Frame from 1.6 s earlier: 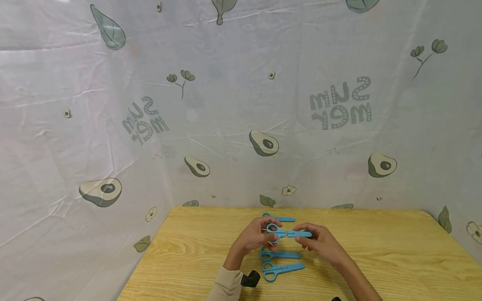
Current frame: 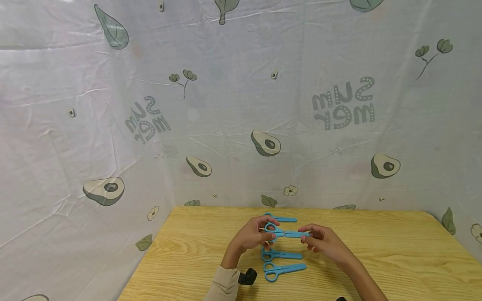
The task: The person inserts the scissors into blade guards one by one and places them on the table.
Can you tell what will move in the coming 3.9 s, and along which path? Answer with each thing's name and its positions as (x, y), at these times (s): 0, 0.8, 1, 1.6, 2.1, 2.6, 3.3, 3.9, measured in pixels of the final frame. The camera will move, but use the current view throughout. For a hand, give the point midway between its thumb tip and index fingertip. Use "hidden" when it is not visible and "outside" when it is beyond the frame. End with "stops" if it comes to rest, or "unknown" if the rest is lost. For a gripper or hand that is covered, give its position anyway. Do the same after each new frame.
left hand: (282, 232) (279, 232) (278, 233) (275, 232) stops

